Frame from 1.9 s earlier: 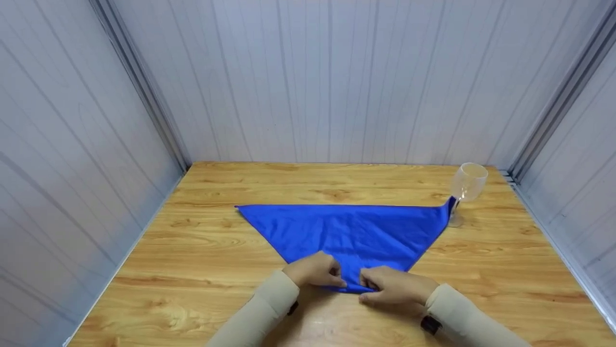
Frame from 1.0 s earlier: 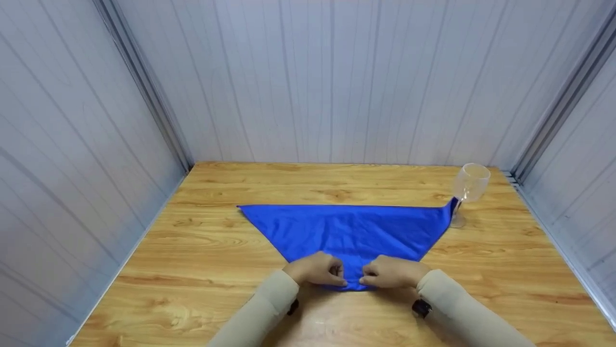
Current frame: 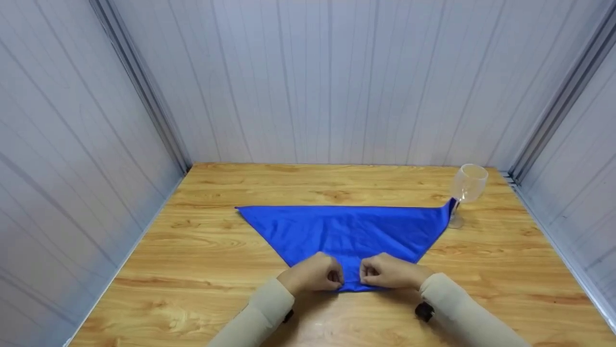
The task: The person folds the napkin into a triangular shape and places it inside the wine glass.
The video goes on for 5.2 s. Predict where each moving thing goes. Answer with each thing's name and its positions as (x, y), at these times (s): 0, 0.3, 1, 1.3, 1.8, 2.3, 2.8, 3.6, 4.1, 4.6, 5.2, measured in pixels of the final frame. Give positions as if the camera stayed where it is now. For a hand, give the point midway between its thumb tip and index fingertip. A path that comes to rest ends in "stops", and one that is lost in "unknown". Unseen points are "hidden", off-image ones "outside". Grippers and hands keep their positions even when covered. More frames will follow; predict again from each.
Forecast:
right hand: (359, 280) (359, 279) (359, 279) (360, 278) (360, 276) (362, 276) (367, 278) (363, 270) (365, 270) stops

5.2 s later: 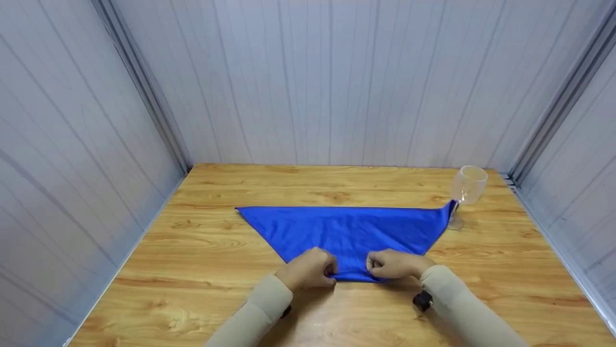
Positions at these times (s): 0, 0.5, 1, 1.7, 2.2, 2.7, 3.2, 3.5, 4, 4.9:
left hand: (331, 276) (331, 268) (330, 261) (329, 261) (329, 262) (329, 261) (329, 260) (329, 260) (329, 260) (325, 269)

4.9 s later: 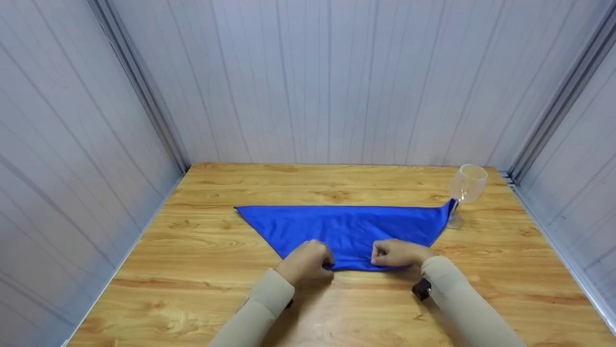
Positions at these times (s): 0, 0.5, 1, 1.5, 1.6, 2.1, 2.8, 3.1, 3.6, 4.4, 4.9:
left hand: (325, 269) (328, 266) (329, 258) (328, 251) stops

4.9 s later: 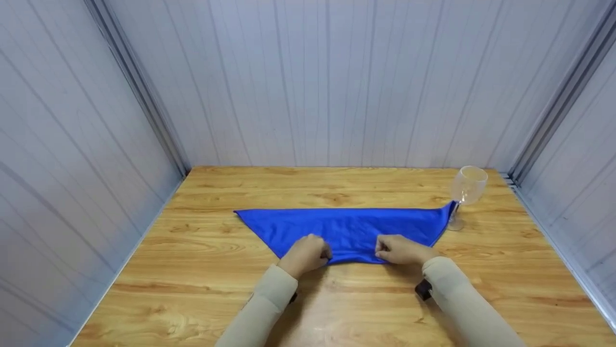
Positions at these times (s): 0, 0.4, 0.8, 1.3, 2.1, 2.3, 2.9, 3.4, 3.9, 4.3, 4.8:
blue satin napkin: (348, 233) (348, 239) (348, 244) (349, 246) (349, 245) stops
left hand: (326, 257) (328, 269) (327, 274) (324, 272) (324, 261) stops
right hand: (375, 253) (376, 258) (377, 265) (377, 267) (377, 266) (378, 266) (377, 266) (375, 272) (375, 264) (375, 259) (375, 258)

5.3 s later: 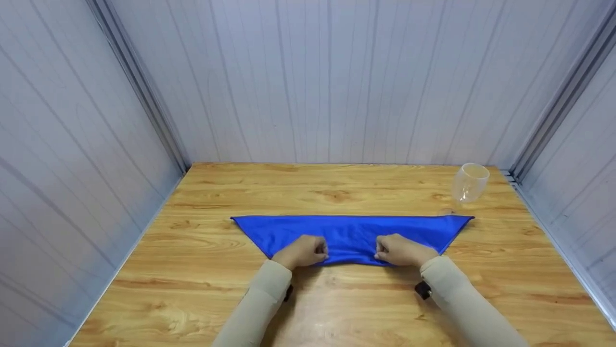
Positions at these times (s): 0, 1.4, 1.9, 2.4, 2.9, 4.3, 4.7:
left hand: (323, 255) (324, 268) (320, 267) (322, 256) stops

